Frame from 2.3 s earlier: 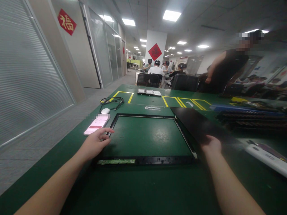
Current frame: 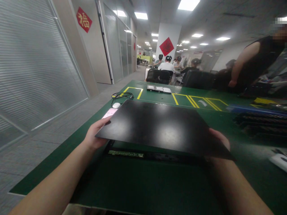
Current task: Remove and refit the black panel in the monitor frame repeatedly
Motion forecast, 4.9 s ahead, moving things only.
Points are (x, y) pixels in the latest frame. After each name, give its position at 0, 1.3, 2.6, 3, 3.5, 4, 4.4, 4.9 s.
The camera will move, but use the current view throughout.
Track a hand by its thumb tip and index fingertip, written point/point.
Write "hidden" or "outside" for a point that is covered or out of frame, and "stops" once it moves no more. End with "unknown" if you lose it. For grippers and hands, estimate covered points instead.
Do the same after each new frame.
black flat panel: (161, 126) (152, 127) (148, 126) (149, 127) (150, 127) stops
left hand: (109, 115)/(111, 115) (117, 121)/(117, 120) (118, 122)/(117, 117) (119, 123)/(119, 118) (121, 124)/(121, 119) stops
right hand: (207, 131)/(207, 129) (194, 136)/(191, 132) (194, 135)/(194, 129) (195, 135)/(195, 131) (197, 135)/(196, 132) (197, 135)/(195, 133) stops

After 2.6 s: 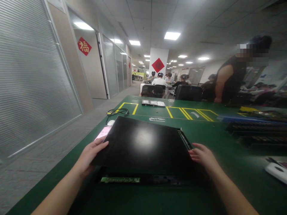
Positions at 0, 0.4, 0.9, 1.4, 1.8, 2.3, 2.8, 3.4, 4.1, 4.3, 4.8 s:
left hand: (113, 144)/(112, 138) (114, 145)/(114, 138) (115, 145)/(116, 140) (116, 145)/(118, 138) stops

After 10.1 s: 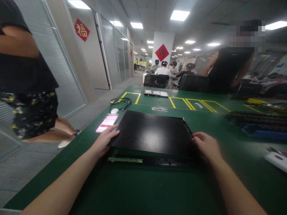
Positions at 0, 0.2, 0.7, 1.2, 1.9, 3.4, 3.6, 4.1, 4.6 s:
left hand: (120, 133)/(121, 125) (121, 133)/(121, 126) (121, 133)/(120, 127) (122, 133)/(121, 126) (122, 133)/(121, 124) (123, 134)/(122, 128) (123, 135)/(123, 132) (123, 135)/(124, 133) (123, 135)/(121, 130)
right hand: (195, 138)/(192, 137) (195, 138)/(193, 136) (196, 136)/(194, 134) (195, 141)/(191, 138) (196, 143)/(190, 138) (197, 145)/(191, 139) (197, 145)/(191, 139) stops

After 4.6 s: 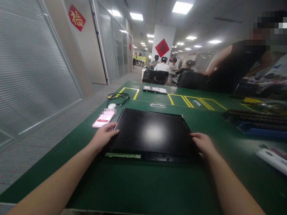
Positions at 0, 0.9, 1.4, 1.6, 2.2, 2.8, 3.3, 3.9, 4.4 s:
left hand: (120, 130)/(119, 125) (119, 131)/(119, 130) (120, 131)/(120, 127) (121, 132)/(120, 124) (117, 147)/(121, 130) (115, 149)/(123, 132) (115, 148)/(123, 133) (117, 146)/(122, 131) (117, 132)/(119, 131)

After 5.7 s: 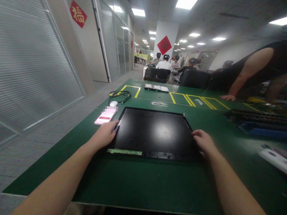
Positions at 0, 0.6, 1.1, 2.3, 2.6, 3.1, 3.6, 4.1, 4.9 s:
black flat panel: (152, 130) (153, 127) (151, 129) (150, 127) (150, 127) (152, 128) (152, 127) (154, 123) (161, 124)
left hand: (115, 130)/(120, 122) (116, 124)/(118, 117) (115, 125)/(116, 119) (121, 126)/(122, 118) (118, 129)/(123, 117) (120, 125)/(123, 119) (124, 127)/(123, 118) (124, 126)/(123, 114) (120, 123)/(121, 118)
right hand: (194, 137)/(192, 135) (194, 137)/(190, 133) (193, 137)/(190, 133) (192, 137)/(188, 133) (192, 137)/(188, 133) (193, 137)/(189, 133) (192, 137)/(189, 133) (192, 131)/(191, 130) (204, 129)/(201, 132)

